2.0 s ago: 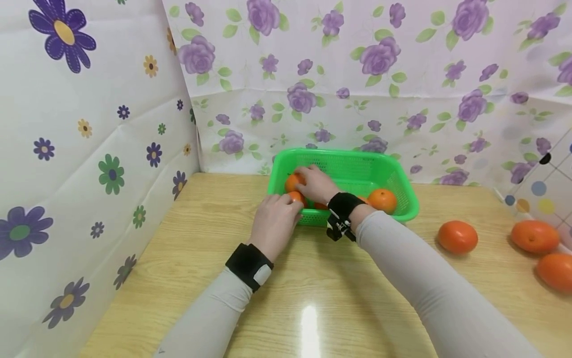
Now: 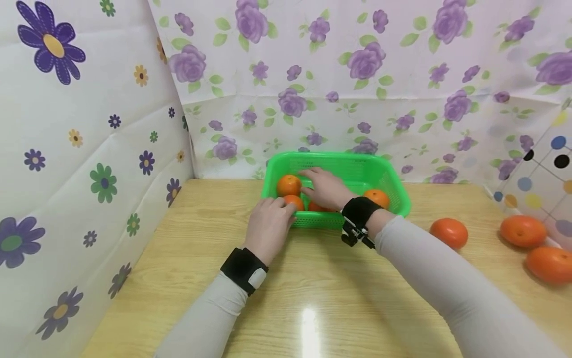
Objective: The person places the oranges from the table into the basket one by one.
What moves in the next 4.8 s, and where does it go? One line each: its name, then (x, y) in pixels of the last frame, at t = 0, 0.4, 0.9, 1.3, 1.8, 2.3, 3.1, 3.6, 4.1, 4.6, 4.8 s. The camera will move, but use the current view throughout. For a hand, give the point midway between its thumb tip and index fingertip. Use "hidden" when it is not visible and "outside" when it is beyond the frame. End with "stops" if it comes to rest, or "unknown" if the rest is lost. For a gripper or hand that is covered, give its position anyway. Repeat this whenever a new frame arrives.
right hand: (296, 181) (305, 184) (312, 187) (316, 190) (331, 196) (349, 199) (380, 208) (403, 210) (412, 214) (415, 216) (417, 216)

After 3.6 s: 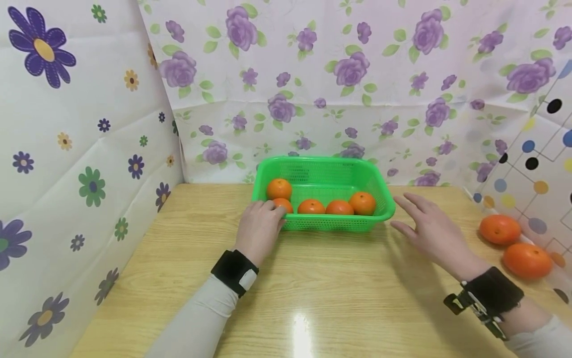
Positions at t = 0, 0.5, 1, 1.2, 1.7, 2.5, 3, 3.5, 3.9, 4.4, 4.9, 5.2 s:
right hand: (388, 210) (397, 214) (400, 217) (402, 216) (405, 220) (405, 224) (409, 227) (409, 228) unknown

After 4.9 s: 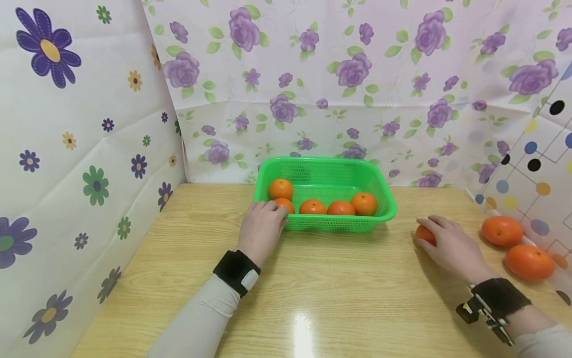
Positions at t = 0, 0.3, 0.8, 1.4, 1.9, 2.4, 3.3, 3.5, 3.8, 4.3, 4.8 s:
small reddish orange: (433, 234) (433, 234) (433, 234) (428, 227) (422, 218) (413, 208) (393, 194) (387, 192) (376, 191) (359, 190) (342, 189)
right hand: (411, 229) (411, 229) (411, 230) (408, 222) (403, 213) (394, 203) (376, 191) (369, 190) (360, 189) (343, 188) (327, 186)

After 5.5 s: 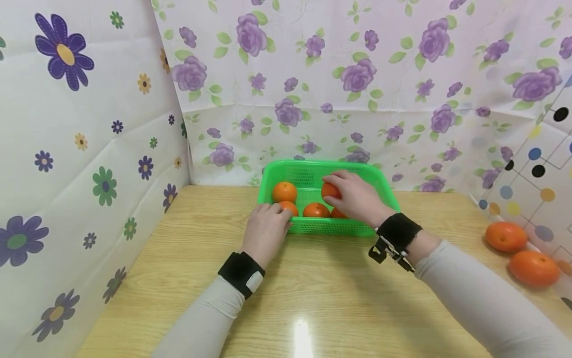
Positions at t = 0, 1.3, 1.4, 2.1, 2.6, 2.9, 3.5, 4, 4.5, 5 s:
small reddish orange: (333, 192) (325, 192) (324, 192) (328, 191) (327, 192) (323, 191) (313, 193) stops
right hand: (319, 189) (311, 190) (311, 189) (314, 188) (313, 189) (309, 189) (299, 190) (299, 190) (299, 189) (305, 189)

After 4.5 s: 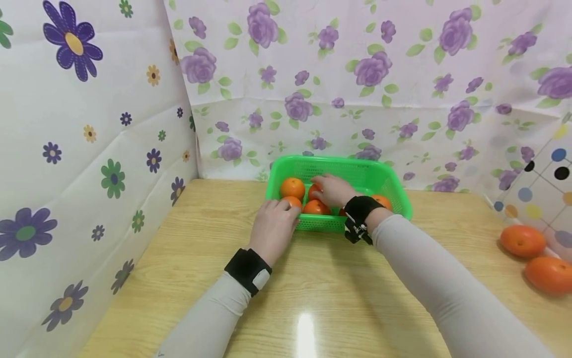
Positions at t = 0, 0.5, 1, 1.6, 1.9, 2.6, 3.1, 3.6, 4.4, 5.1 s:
right hand: (307, 187) (314, 186) (318, 192) (322, 203) (328, 207) (349, 215) (364, 215) (390, 217) (425, 218) (468, 232)

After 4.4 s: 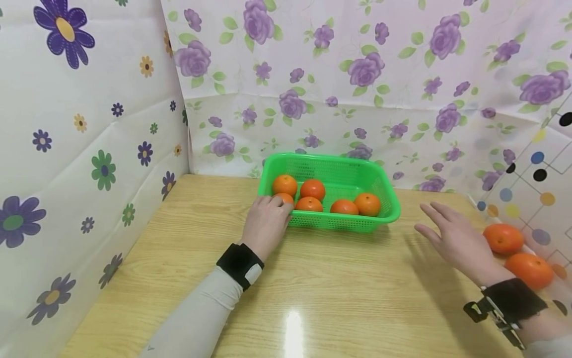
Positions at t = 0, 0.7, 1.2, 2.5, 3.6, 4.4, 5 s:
large orange: (529, 271) (529, 271) hidden (529, 271) (528, 270) (523, 267) (514, 259)
right hand: (413, 216) (452, 229) (476, 243) (498, 255) (502, 254) (497, 253) (487, 248)

